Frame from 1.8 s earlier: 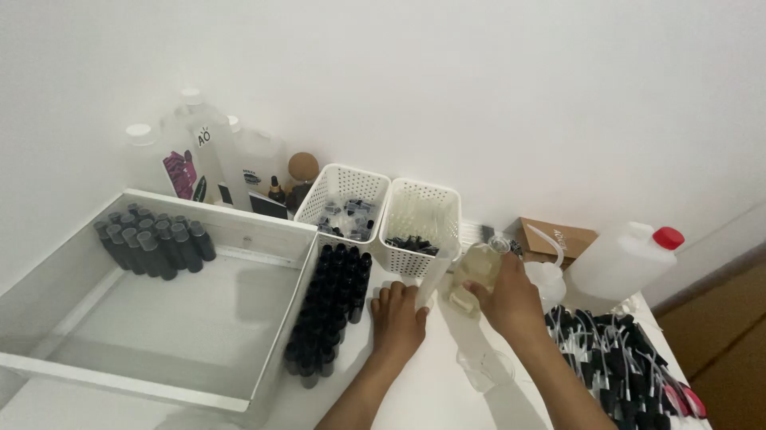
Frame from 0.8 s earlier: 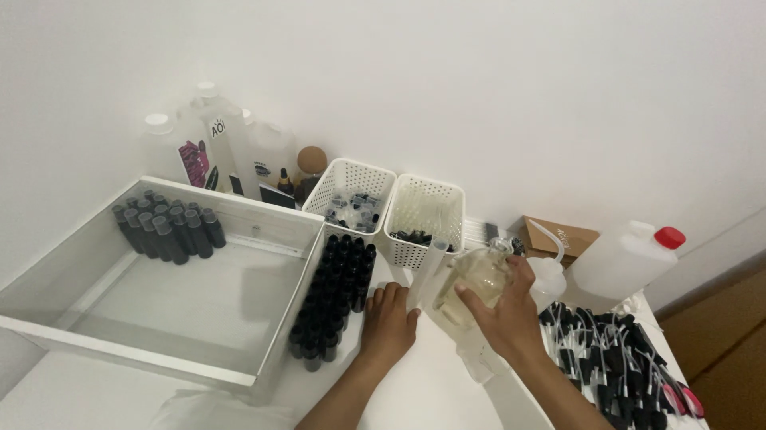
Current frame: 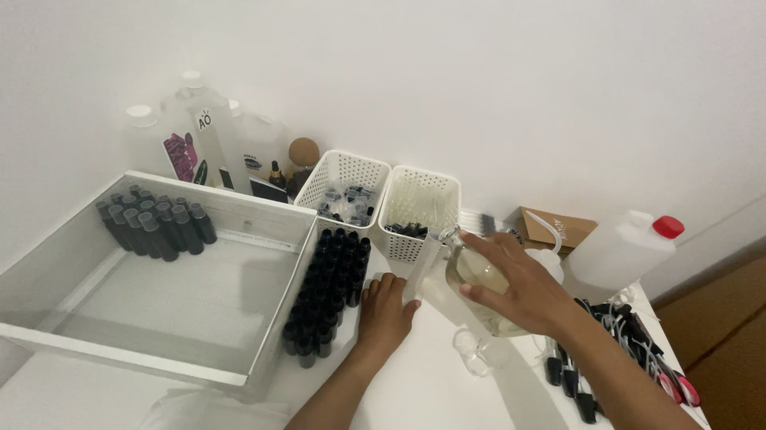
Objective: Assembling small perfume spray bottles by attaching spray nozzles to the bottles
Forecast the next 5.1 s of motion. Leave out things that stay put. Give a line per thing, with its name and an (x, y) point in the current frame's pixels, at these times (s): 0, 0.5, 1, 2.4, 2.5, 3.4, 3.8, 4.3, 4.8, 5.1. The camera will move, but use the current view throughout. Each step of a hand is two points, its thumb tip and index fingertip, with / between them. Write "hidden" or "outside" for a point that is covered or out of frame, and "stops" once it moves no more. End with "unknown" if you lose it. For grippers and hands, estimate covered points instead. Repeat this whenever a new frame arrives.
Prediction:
glass bottle of yellowish liquid: (483, 284) (494, 279) stops

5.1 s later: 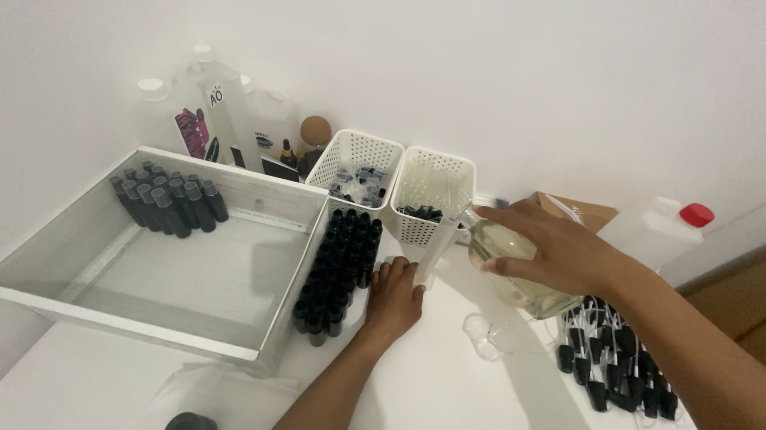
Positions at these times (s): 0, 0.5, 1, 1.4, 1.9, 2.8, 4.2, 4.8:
glass bottle of yellowish liquid: (512, 264) (512, 264) (512, 264) (512, 264) (512, 264) (510, 264) (491, 251) (491, 251)
small glass beaker: (481, 334) (481, 334) (481, 334) (481, 334) (481, 334) (481, 334) (481, 334) (499, 309)
right hand: (486, 264)/(479, 211) (486, 264)/(479, 212) (484, 266)/(478, 214) (485, 266)/(480, 214) (483, 265)/(479, 214) (484, 266)/(479, 214) (521, 274)/(538, 246) (485, 324)/(491, 287)

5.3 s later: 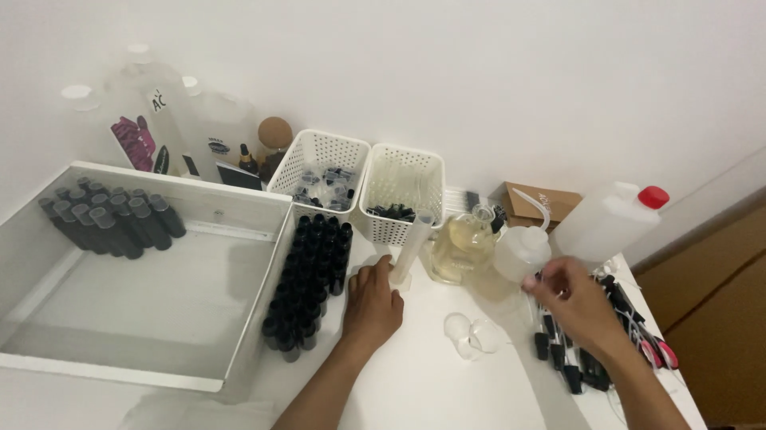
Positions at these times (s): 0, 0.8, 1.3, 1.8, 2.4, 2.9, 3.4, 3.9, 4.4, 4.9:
plastic squeeze bottle with bent spout: (516, 259) (541, 272) (525, 288) (530, 290) (547, 288) stops
right hand: (526, 280)/(542, 280) (529, 280)/(559, 243) (518, 299)/(535, 251) (528, 295)/(541, 250) (546, 293)/(561, 250) (551, 293)/(565, 248) (548, 293)/(565, 248) stops

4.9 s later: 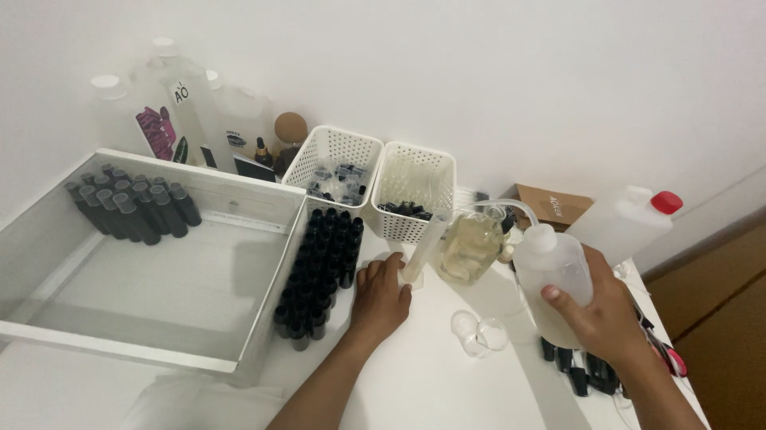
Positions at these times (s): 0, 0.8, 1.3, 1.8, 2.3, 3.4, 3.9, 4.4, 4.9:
plastic squeeze bottle with bent spout: (553, 283) (530, 255) (530, 238) stops
clear graduated cylinder: (425, 248) (428, 244) (428, 244) (428, 244) (470, 258) (477, 252) (476, 248) stops
small glass beaker: (468, 332) (468, 332) (468, 332) (407, 278) (402, 260) (412, 264) (415, 262) stops
left hand: (406, 290)/(404, 261) (403, 266)/(402, 276) (408, 286)/(401, 305) (429, 293)/(401, 259) (412, 277)/(387, 247) (422, 278)/(409, 248) stops
right hand: (551, 288)/(569, 246) (506, 264)/(550, 245) (483, 365)/(475, 310) (451, 243)/(466, 212) (481, 224)/(469, 214) (476, 248)/(466, 233) (475, 244)/(464, 234) stops

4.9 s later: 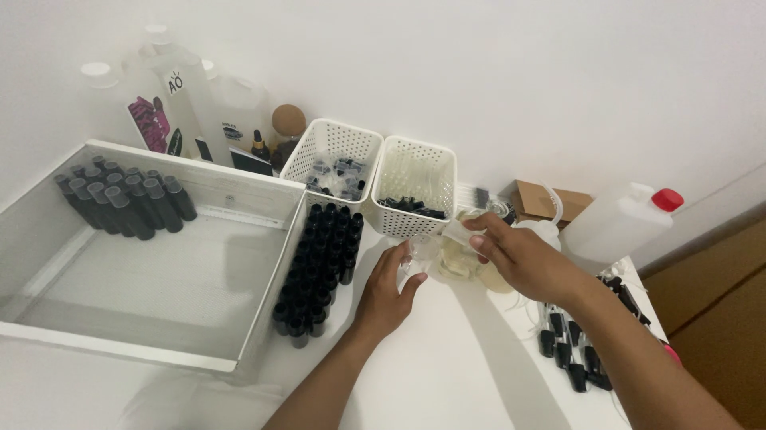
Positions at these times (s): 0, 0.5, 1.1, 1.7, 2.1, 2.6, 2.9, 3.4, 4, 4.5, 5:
clear graduated cylinder: (476, 241) (477, 239) (478, 236) (479, 233) (478, 233) (477, 233) (477, 233) (477, 233) (478, 231) (466, 239) (437, 249)
right hand: (476, 238)/(468, 230) (477, 236)/(469, 228) (480, 233)/(471, 225) (481, 231)/(475, 222) (482, 229)/(472, 220) (481, 229)/(472, 221) (479, 229)/(471, 221) (479, 232)/(471, 224) (479, 230)/(474, 222) (471, 239)/(464, 231) (451, 256)/(447, 248)

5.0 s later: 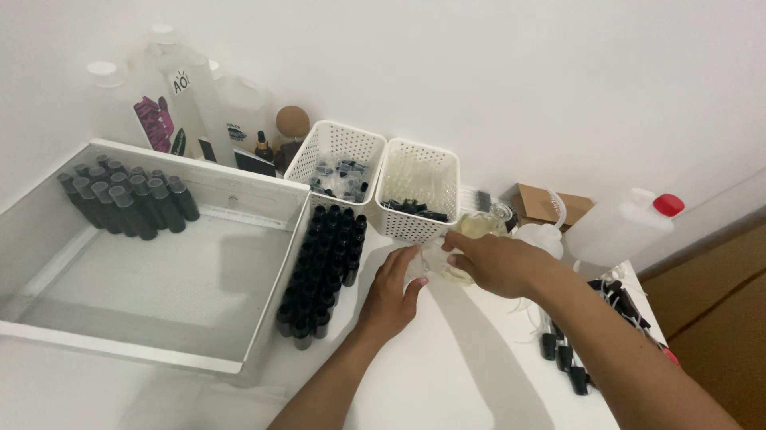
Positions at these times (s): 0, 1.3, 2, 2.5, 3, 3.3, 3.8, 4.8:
clear graduated cylinder: (442, 252) (447, 233) stops
small glass beaker: (421, 263) (410, 257) (422, 264) (442, 256) (471, 253) stops
left hand: (423, 277)/(419, 248) (419, 274)/(402, 246) (427, 282)/(415, 247) (435, 291)/(421, 250) (419, 281)/(424, 260) (395, 255)/(396, 244) (353, 270)/(348, 259) (400, 241)/(390, 231)
right hand: (455, 259)/(451, 252) (442, 229)/(461, 213) (429, 283)/(443, 250) (436, 270)/(450, 235) (464, 270)/(475, 244) stops

